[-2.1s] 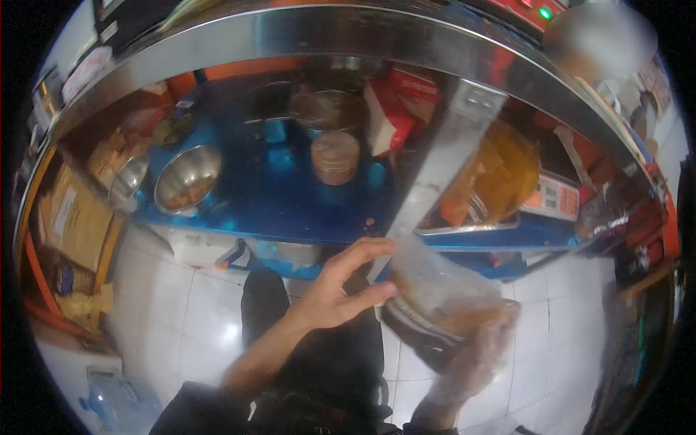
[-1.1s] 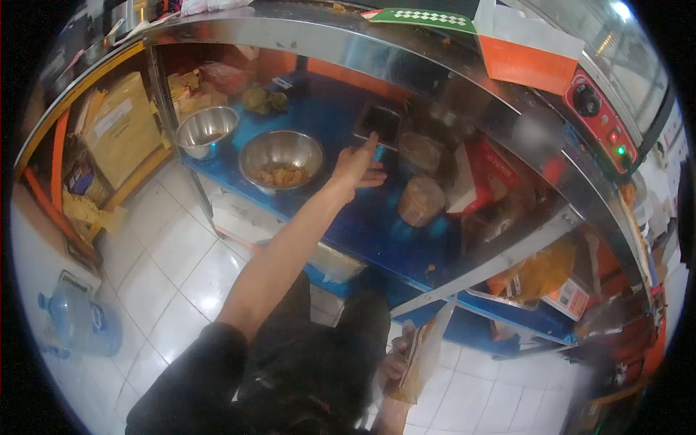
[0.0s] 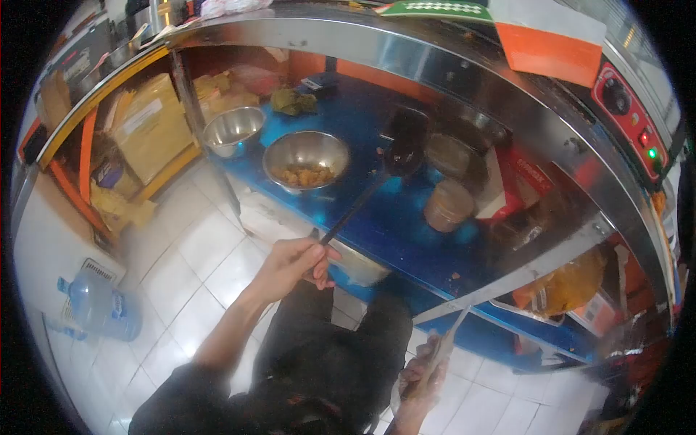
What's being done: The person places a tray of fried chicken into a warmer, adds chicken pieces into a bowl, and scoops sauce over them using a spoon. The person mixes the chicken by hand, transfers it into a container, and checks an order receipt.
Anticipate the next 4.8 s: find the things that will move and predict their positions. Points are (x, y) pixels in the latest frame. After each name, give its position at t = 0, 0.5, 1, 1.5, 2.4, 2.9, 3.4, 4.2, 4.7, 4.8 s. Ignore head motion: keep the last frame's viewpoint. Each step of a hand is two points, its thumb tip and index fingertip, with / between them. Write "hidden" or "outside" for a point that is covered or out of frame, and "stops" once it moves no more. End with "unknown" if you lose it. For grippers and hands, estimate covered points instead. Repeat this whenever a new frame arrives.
clear plastic sauce pouch: (437, 357) (414, 239) (372, 125) (364, 106) (360, 96) (353, 93) (356, 91) (354, 88) stops
long black spoon: (364, 196) (236, 121) (270, 131) (279, 132) (278, 136) (275, 137) (274, 139) (278, 145) stops
left hand: (320, 244)/(332, 260) (192, 151)/(207, 151) (230, 112)/(253, 126) (233, 119)/(254, 129) (232, 125)/(253, 132) (233, 127)/(252, 131) (232, 130)/(250, 132) (234, 138)/(254, 143) stops
right hand: (447, 359)/(438, 338) (450, 247)/(441, 228) (411, 113)/(443, 115) (394, 85)/(444, 74) (396, 75)/(435, 75) (391, 72)/(430, 66) (397, 74)/(435, 58) (399, 70)/(434, 52) stops

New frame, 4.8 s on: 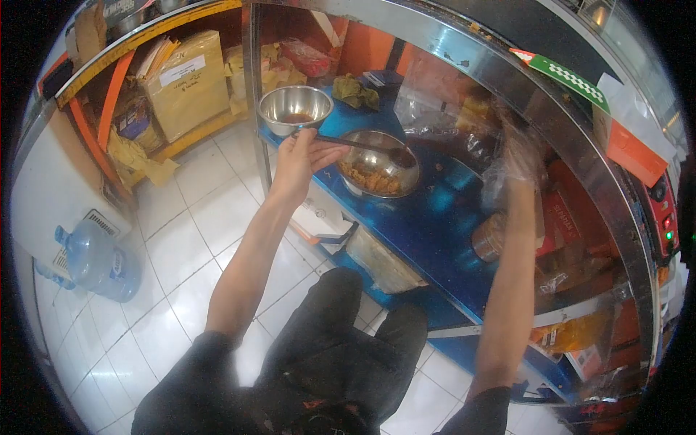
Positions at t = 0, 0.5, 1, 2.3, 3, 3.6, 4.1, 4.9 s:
clear plastic sauce pouch: (448, 104) (448, 112) (448, 110) (448, 149) (441, 154) (448, 149) (448, 146) (459, 148)
long black spoon: (357, 145) (354, 143) (356, 143) (353, 126) (345, 131) (371, 124) (364, 144) hidden
left hand: (307, 123)/(326, 134) (304, 124)/(326, 131) (307, 123)/(327, 132) (301, 114)/(318, 117) (329, 106)/(327, 116) (366, 110)/(352, 108) (362, 139)/(352, 127) (385, 166)/(386, 152)
right hand: (501, 108)/(532, 95) (495, 108)/(535, 106) (498, 107)/(538, 97) (478, 164)/(484, 165) (464, 165)/(453, 159) (470, 162)/(459, 152) (472, 160)/(460, 153) (479, 162)/(468, 155)

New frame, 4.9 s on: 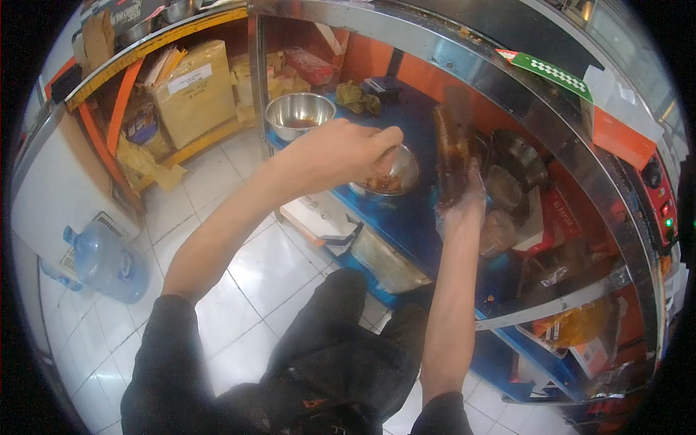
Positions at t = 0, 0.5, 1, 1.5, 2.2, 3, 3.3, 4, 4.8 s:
clear plastic sauce pouch: (455, 147) (445, 145) (440, 144) (437, 129) (429, 112) (426, 104) (426, 104) (425, 101) (430, 113)
long black spoon: hidden hidden (353, 134) (340, 127) (346, 135) stops
left hand: (382, 161)/(382, 149) (370, 157)/(370, 145) (354, 121)/(346, 115) (309, 100)/(320, 112) (304, 115)/(319, 122) (300, 122)/(318, 128) stops
right hand: (474, 159)/(463, 153) (471, 156)/(459, 150) (478, 155)/(469, 158) (479, 123)/(509, 125) (470, 97)/(490, 100) (471, 98)/(485, 90) (466, 107)/(481, 93) (470, 103)/(483, 97) (475, 107)/(497, 104)

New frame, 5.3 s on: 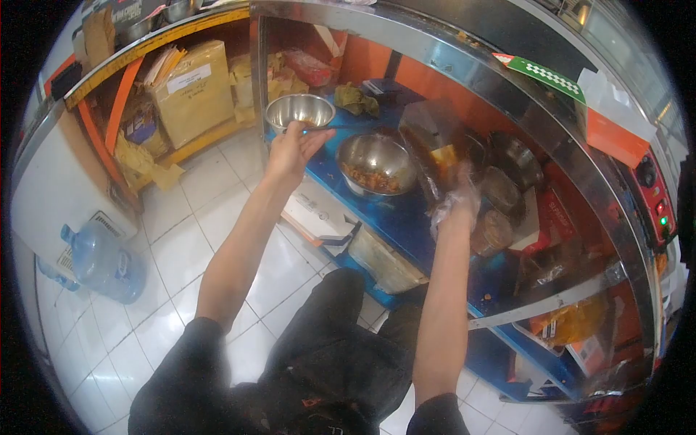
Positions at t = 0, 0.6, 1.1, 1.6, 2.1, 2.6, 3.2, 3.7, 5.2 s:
clear plastic sauce pouch: (435, 150) (457, 168) (475, 206) (476, 214) (479, 216) (479, 217) (477, 221) (478, 226) (480, 253)
long black spoon: (348, 127) (337, 138) (352, 157) (383, 162) hidden hidden hidden (366, 170) (384, 111)
left hand: (300, 122)/(316, 125) (304, 121)/(313, 130) (339, 161)/(340, 156) (379, 174)/(379, 168) (388, 183)/(387, 177) (349, 178)/(350, 171) (348, 182)/(351, 175) (338, 190)/(339, 182) (358, 90)/(359, 90)
right hand: (465, 162)/(477, 172) (470, 184)/(462, 172) (485, 217)/(477, 208) (486, 226)/(481, 217) (487, 231)/(480, 223) (487, 230)/(480, 220) (487, 234)/(480, 225) (487, 237)/(480, 229) (486, 263)/(479, 253)

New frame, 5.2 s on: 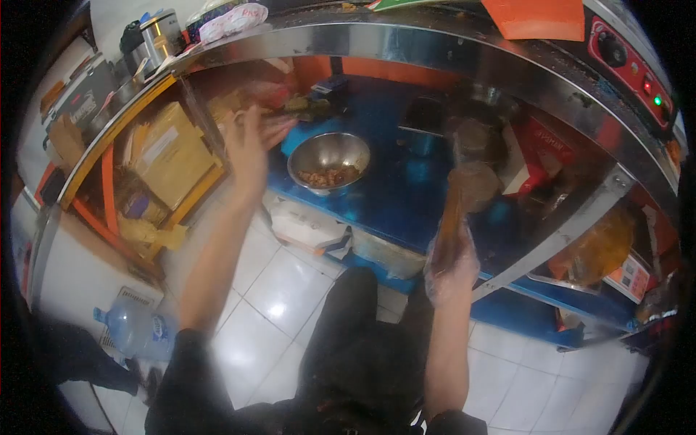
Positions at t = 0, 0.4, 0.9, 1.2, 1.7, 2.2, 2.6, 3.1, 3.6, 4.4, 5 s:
clear plastic sauce pouch: (452, 212) (446, 258) (502, 344) (567, 352) (590, 317) (593, 236) (578, 249) (588, 246) (579, 259) stops
long black spoon: (291, 113) (405, 105) (435, 136) (435, 136) (435, 136) (435, 136) hidden hidden hidden hidden hidden
steel bowl of fried chicken pieces: (328, 162) (328, 162) (328, 162) (328, 162) (328, 162) (328, 162) (328, 162) (328, 163) (316, 191) (372, 318) (382, 349)
left hand: (262, 106)/(270, 104) (403, 92)/(394, 109) (496, 367)/(504, 325) (561, 343)/(559, 337) (519, 340)/(534, 312) (396, 316)/(393, 296) (331, 257)/(325, 245) (296, 179)/(297, 184) (283, 221)/(288, 226) (329, 309)/(355, 305) (344, 326)/(369, 324)
right hand: (462, 220)/(453, 212) (465, 267)/(450, 252) (518, 355)/(509, 327) (563, 384)/(563, 355) (605, 330)/(609, 321) (601, 237)/(603, 230) (582, 236)/(590, 226) (575, 246)/(588, 234) (574, 310)/(591, 297) (402, 334)/(417, 321) (364, 364)/(368, 325)

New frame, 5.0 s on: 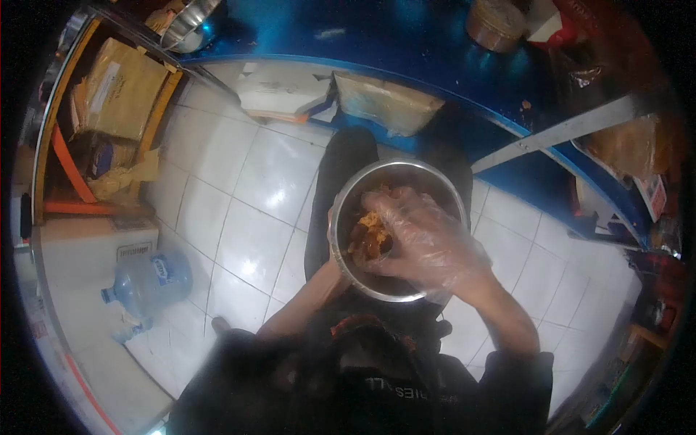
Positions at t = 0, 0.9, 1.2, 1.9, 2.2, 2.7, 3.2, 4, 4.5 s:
steel bowl of fried chicken pieces: (398, 229) (409, 236) (406, 234) (411, 234) (419, 244) (417, 235) (418, 234) (406, 261) hidden
left hand: (345, 205)/(376, 197) (357, 209)/(386, 204) (358, 211)/(387, 207) (368, 207)/(396, 205) (375, 205)/(402, 204) (376, 204)/(402, 203) (375, 210)/(401, 210) (349, 202)/(381, 204) unknown
right hand: (380, 260)/(379, 201) (426, 236)/(411, 197) (421, 251)/(408, 209) (431, 256)/(422, 203) (423, 254)/(413, 210) (442, 253)/(440, 193) (411, 247)/(405, 204) (422, 268)/(390, 211) unknown

